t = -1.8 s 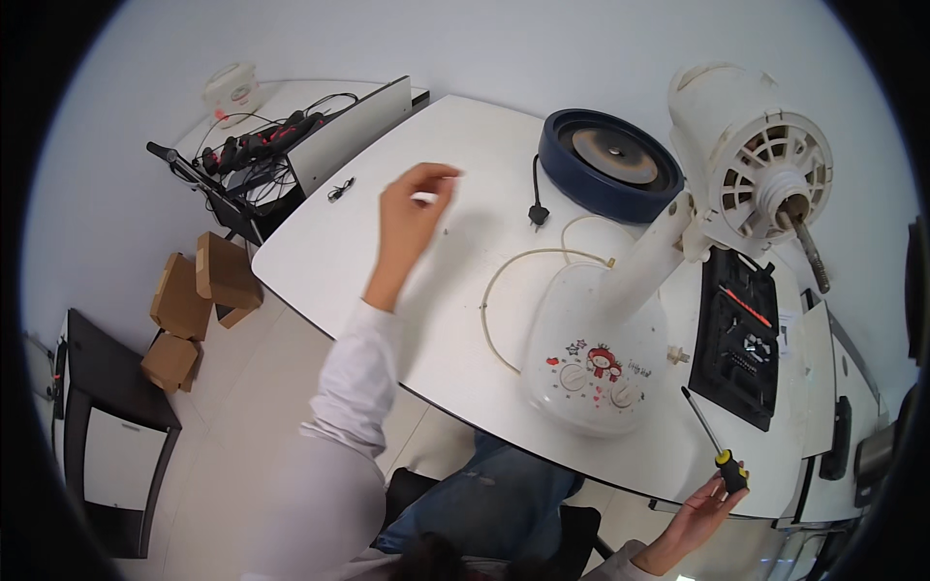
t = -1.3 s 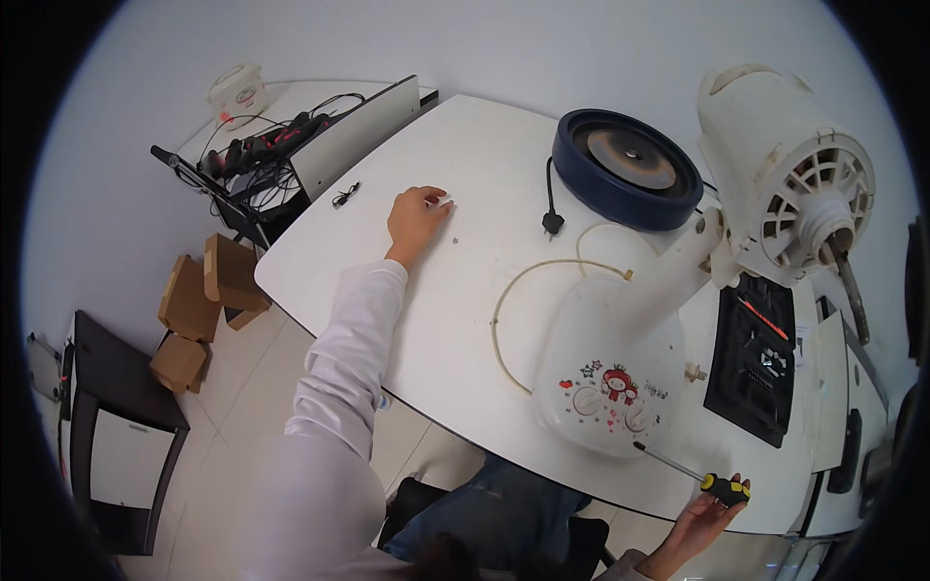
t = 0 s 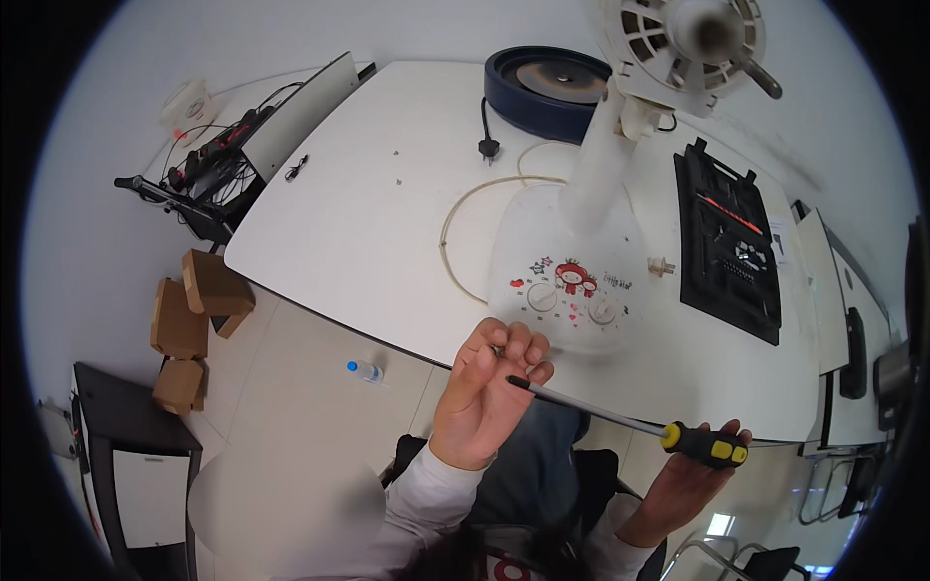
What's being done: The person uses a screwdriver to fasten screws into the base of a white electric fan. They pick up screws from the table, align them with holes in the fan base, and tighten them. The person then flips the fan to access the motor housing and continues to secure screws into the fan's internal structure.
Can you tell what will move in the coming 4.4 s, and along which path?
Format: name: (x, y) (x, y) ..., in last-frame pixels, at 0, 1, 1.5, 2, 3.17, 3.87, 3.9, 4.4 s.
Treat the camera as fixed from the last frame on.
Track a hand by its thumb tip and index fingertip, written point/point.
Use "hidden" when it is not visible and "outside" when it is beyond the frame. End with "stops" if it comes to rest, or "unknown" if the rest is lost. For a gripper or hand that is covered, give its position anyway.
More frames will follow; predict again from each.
black and yellow screwdriver: (657, 431) (636, 437) (595, 451) (793, 382) (773, 317) (805, 290) (808, 287) (815, 284)
small metal screw: (500, 352) (493, 352) (470, 328) (694, 124) (679, 80) (684, 73) stops
left hand: (483, 358)/(491, 344) (480, 354)/(494, 345) (446, 336)/(475, 326) (549, 353)/(548, 321) (561, 365)/(565, 319) stops
right hand: (731, 480)/(748, 433) (705, 504)/(736, 456) (656, 543)/(693, 500) (776, 540)/(818, 512) (746, 514)/(800, 540) (812, 485)/(870, 433) (827, 489)/(882, 429) (834, 477)/(875, 424)

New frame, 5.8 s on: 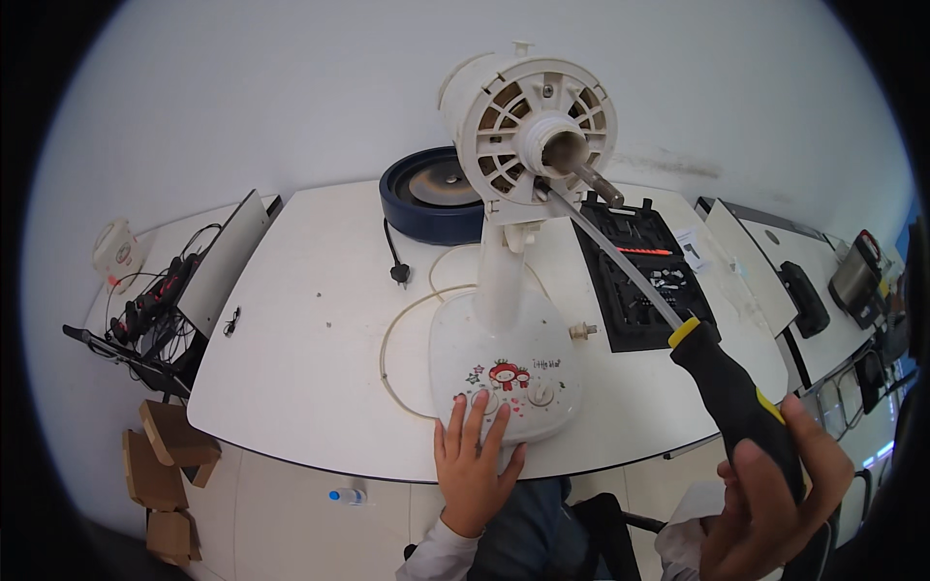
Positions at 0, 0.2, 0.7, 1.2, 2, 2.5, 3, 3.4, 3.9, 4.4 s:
black and yellow screwdriver: (682, 331) (661, 337) (671, 326) (683, 326) (682, 315) (660, 333) (673, 329) (676, 320) (661, 337) (664, 335)
right hand: (731, 466)/(740, 428) (718, 483)/(728, 437) (719, 484)/(755, 429) (726, 478)/(781, 417) (746, 505)/(827, 407) (726, 515)/(763, 471) (725, 499)/(780, 479) (710, 513)/(775, 455) (723, 514)/(801, 453) (722, 531)/(767, 514)

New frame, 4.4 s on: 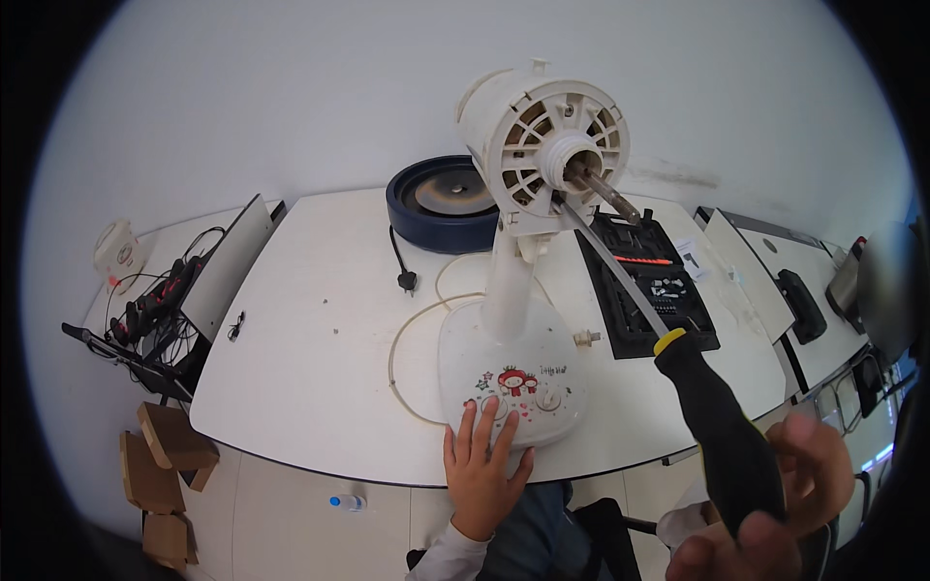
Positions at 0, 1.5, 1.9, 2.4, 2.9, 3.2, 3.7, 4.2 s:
black and yellow screwdriver: (667, 338) (657, 332) (634, 361) (642, 355) (645, 358) (631, 367) (646, 365) (650, 349)
right hand: (726, 514)/(767, 492) (668, 498)/(746, 442) (609, 522)/(645, 524) (660, 507)/(683, 501) (648, 514)/(752, 442) (630, 533)/(659, 510) (641, 503)/(698, 518) (700, 498)/(779, 412)

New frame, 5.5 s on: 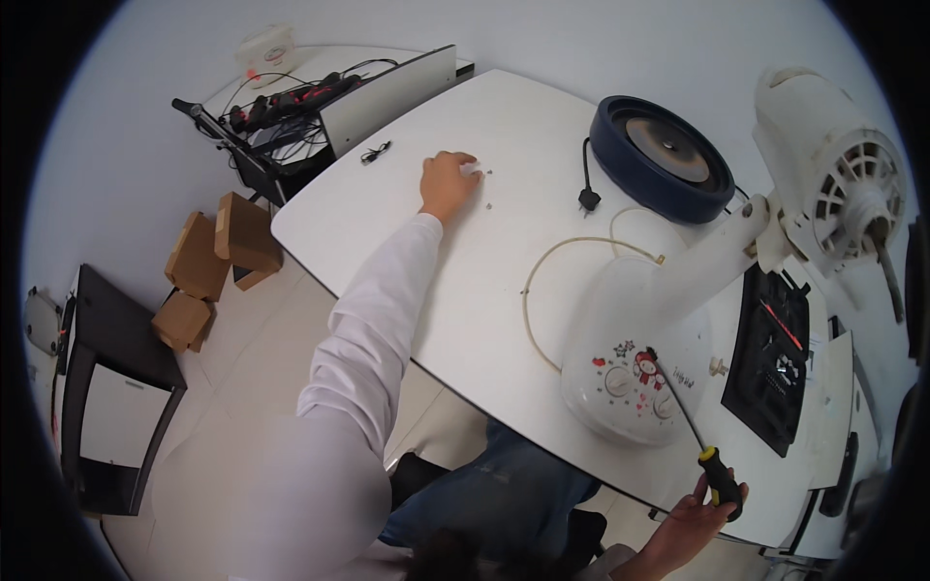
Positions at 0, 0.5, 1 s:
black and yellow screwdriver: (703, 446) (684, 432) (685, 517)
small metal screw: (490, 171) (491, 171) (575, 385)
left hand: (481, 170)/(475, 158) (488, 172)/(488, 167) (542, 389)/(527, 353)
right hand: (735, 506)/(745, 480) (718, 486)/(731, 461) (724, 558)/(750, 523)

